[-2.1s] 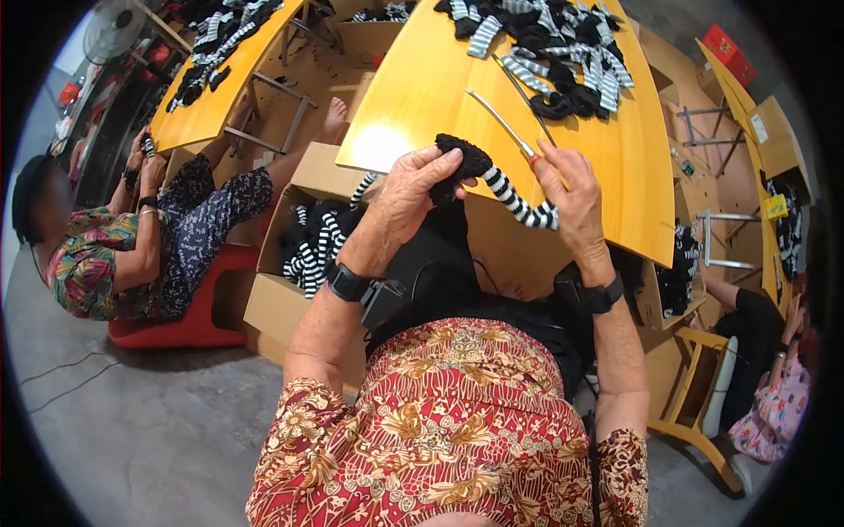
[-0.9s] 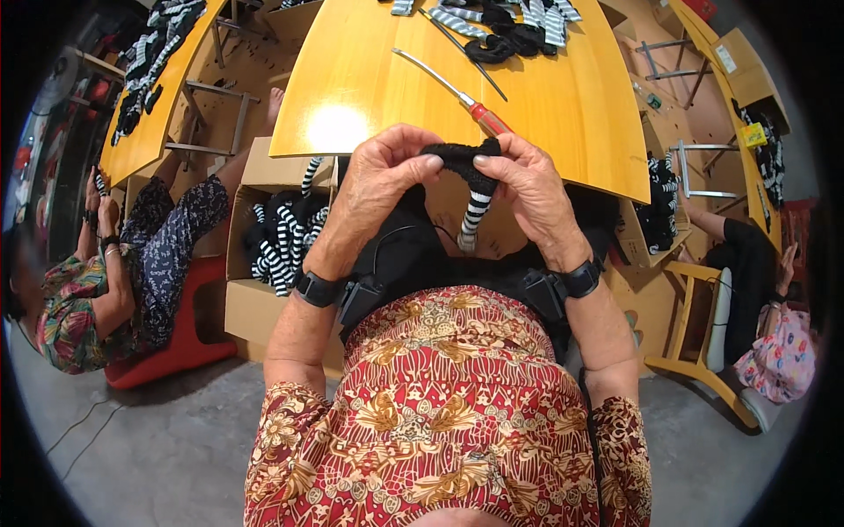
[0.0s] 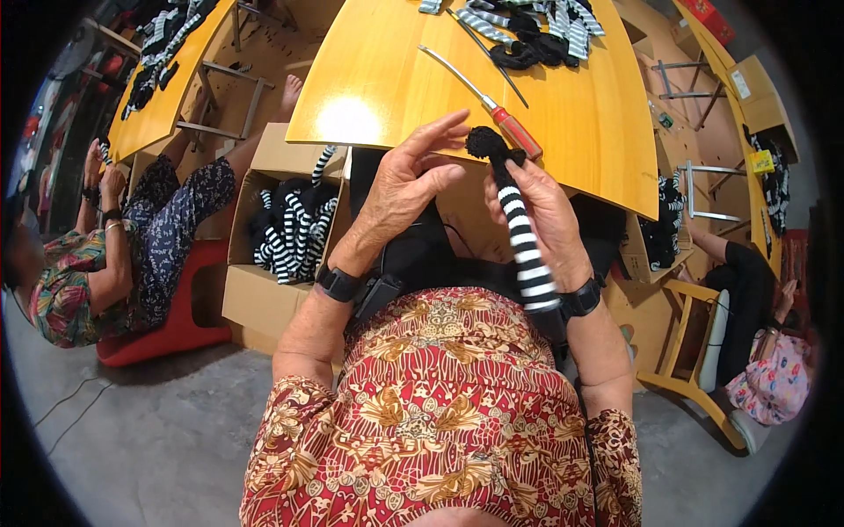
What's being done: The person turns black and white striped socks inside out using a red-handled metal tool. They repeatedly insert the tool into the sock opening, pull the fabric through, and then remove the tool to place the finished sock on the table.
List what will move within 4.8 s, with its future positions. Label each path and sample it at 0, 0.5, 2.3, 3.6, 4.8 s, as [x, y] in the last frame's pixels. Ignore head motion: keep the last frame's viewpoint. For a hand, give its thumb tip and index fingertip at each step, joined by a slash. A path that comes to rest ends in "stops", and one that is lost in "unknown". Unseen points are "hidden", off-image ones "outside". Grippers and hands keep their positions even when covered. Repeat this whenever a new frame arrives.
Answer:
black and white striped sock: [510, 198] [492, 238] [447, 191] [262, 188] hidden
black and white striped sock: [496, 37] [496, 37] [496, 37] [501, 41] [576, 169]
left hand: [465, 167]/[465, 121] [460, 174]/[468, 168] [449, 174]/[469, 175] [264, 189]/[265, 179] [538, 199]/[545, 202]
right hand: [511, 163]/[496, 158] [485, 189]/[467, 222] [487, 154]/[482, 145] [535, 72]/[524, 58] [604, 121]/[600, 109]

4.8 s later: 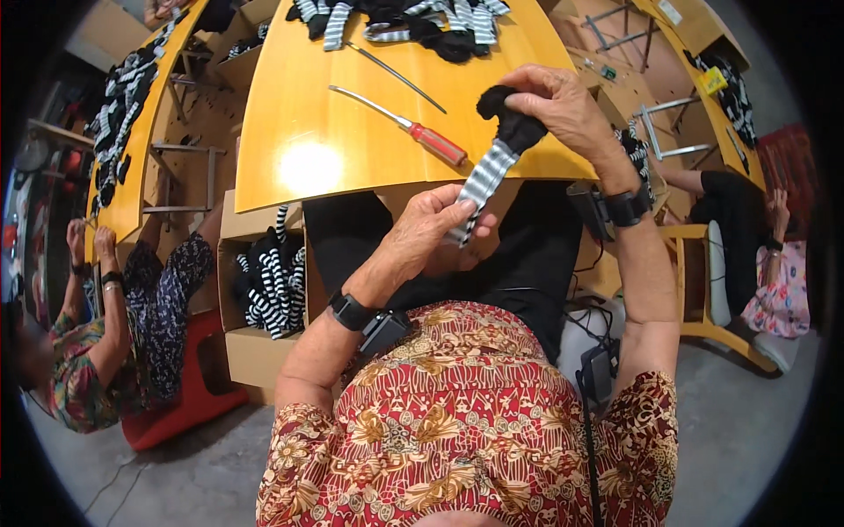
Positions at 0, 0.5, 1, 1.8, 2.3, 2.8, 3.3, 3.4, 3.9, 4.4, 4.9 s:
black and white striped sock: [498, 158] [521, 163] [524, 161] [533, 158] [514, 156] [525, 154] [527, 179] [526, 180] [510, 189] [518, 183] [515, 183]
left hand: [474, 199]/[484, 198] [493, 184]/[510, 180] [496, 208]/[493, 194] [498, 193]/[495, 190] [518, 199]/[512, 196] [499, 184]/[499, 175] [511, 194]/[516, 191] [504, 193]/[507, 193] [490, 180]/[490, 183] [500, 173]/[501, 170] [496, 178]/[498, 174]
right hand: [515, 101]/[509, 89] [498, 229]/[506, 213] [507, 207]/[508, 205] [512, 197]/[519, 197] [530, 194]/[528, 184] [521, 197]/[523, 191] [530, 188]/[524, 188] [530, 191]/[525, 189] [525, 193]/[523, 191] [531, 200]/[526, 190] [519, 203]/[519, 192]

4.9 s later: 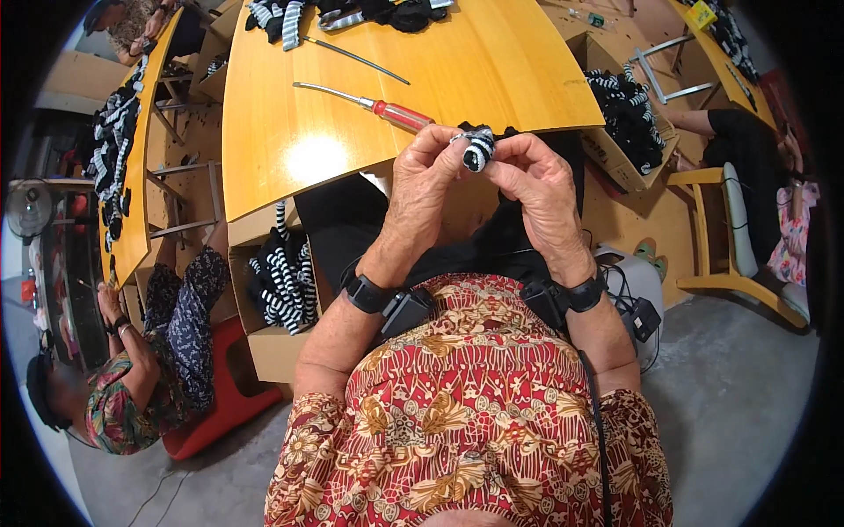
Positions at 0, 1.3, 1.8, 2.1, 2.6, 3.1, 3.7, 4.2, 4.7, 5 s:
black and white striped sock: [479, 146] [491, 153] [491, 154] [487, 151] [500, 152] [491, 154] [503, 158] [494, 165] [495, 169] [479, 157]
left hand: [462, 143]/[465, 139] [484, 161]/[481, 157] [483, 156]/[479, 154] [477, 149]/[476, 147] [481, 160]/[480, 162] [469, 149]/[466, 148] [500, 172]/[494, 147] [479, 168]/[477, 156] [484, 169]/[490, 154] [466, 164]/[470, 146]
right hand: [492, 166]/[492, 155] [504, 152]/[503, 152] [501, 167]/[502, 158] [502, 170]/[499, 161] [519, 148]/[523, 147] [507, 151]/[511, 155] [516, 146]/[517, 146] [508, 161]/[504, 155] [508, 159]/[511, 160] [496, 168]/[498, 161]

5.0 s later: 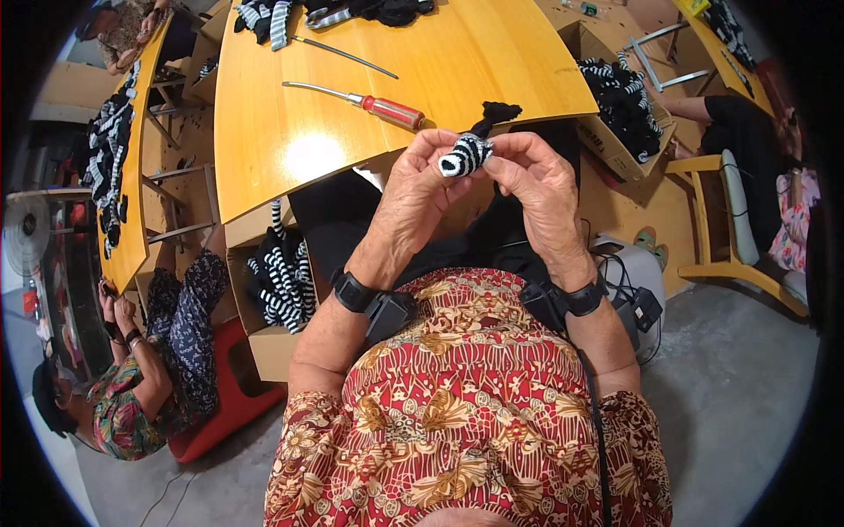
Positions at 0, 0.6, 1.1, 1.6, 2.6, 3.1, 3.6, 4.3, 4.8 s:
black and white striped sock: [471, 149] [480, 150] [477, 156] [472, 154] [464, 159] [475, 170] [464, 149] [467, 173] [475, 173]
left hand: [458, 157]/[461, 138] [470, 159]/[470, 150] [468, 161]/[472, 153] [451, 148]/[454, 144] [448, 152]/[445, 155] [455, 159]/[459, 162] [447, 151]/[447, 147] [457, 161]/[453, 142] [459, 161]/[474, 153]
right hand: [488, 160]/[490, 152] [498, 148]/[500, 148] [492, 159]/[494, 156] [496, 146]/[497, 150] [487, 151]/[488, 155] [486, 144]/[486, 147] [480, 138]/[480, 147] [485, 148]/[477, 152] [482, 139]/[482, 147]

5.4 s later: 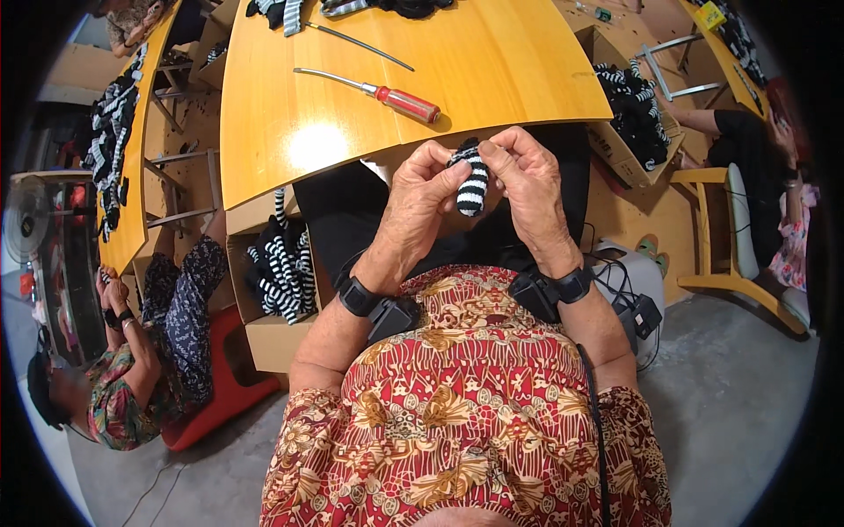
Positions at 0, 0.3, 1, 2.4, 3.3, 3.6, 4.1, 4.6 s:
red-handled screwdriver: [371, 88] [371, 88] [371, 88] [371, 88] [417, 210] [416, 200] [422, 191] [428, 185]
black and white striped sock: [472, 178] [473, 173] [502, 205] [380, 181] [310, 145] [321, 136] [320, 108] [339, 104]
left hand: [463, 163]/[456, 166] [460, 156]/[460, 163] [507, 218]/[517, 175] [364, 153]/[379, 137] [267, 133]/[282, 123] [271, 125]/[286, 108] [314, 85]/[325, 69] [343, 79]/[356, 69]
right hand: [484, 147]/[483, 158] [482, 141]/[480, 151] [506, 172]/[476, 171] [399, 139]/[388, 103] [459, 231]/[436, 195] [452, 219]/[429, 184] [454, 211]/[433, 175] [453, 204]/[436, 172]

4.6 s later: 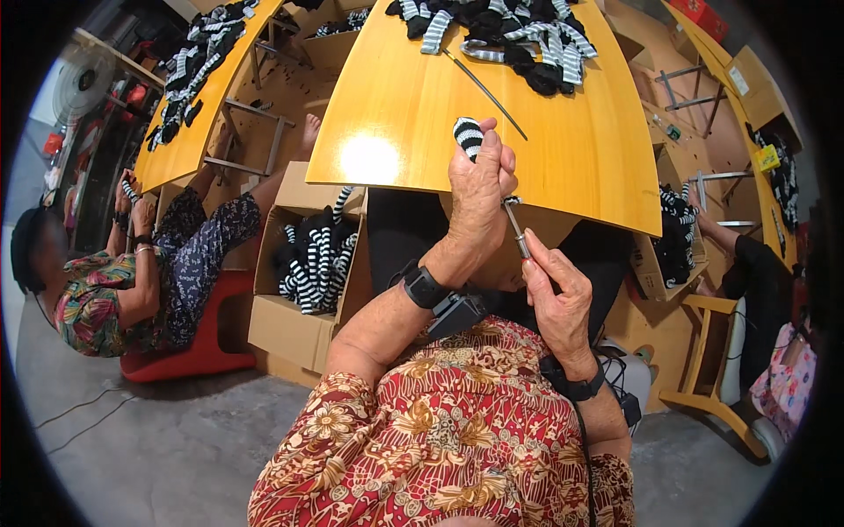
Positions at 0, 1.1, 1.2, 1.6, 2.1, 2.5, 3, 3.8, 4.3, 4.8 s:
red-handled screwdriver: [522, 244] [523, 236] [524, 236] [536, 234] [516, 239] [518, 238] [505, 226] [508, 218] [508, 227] [536, 226]
black and white striped sock: [472, 144] [472, 133] [475, 136] [484, 135] [469, 159] [478, 163] [484, 149] [474, 142] [471, 148] [490, 145]
left hand: [491, 127]/[494, 121] [499, 117]/[505, 104] [506, 126]/[514, 112] [498, 129]/[505, 111] [440, 101]/[481, 95] [450, 116]/[488, 107] [458, 107]/[472, 99] [440, 105]/[460, 102] [439, 108]/[448, 114] [432, 124]/[426, 93]
right hand: [530, 265]/[528, 235] [538, 264]/[529, 233] [538, 261]/[529, 231] [531, 246]/[541, 230] [516, 266]/[523, 223] [513, 252]/[522, 225] [506, 240]/[516, 209] [505, 229]/[510, 190] [514, 236]/[511, 197] [534, 238]/[534, 198]

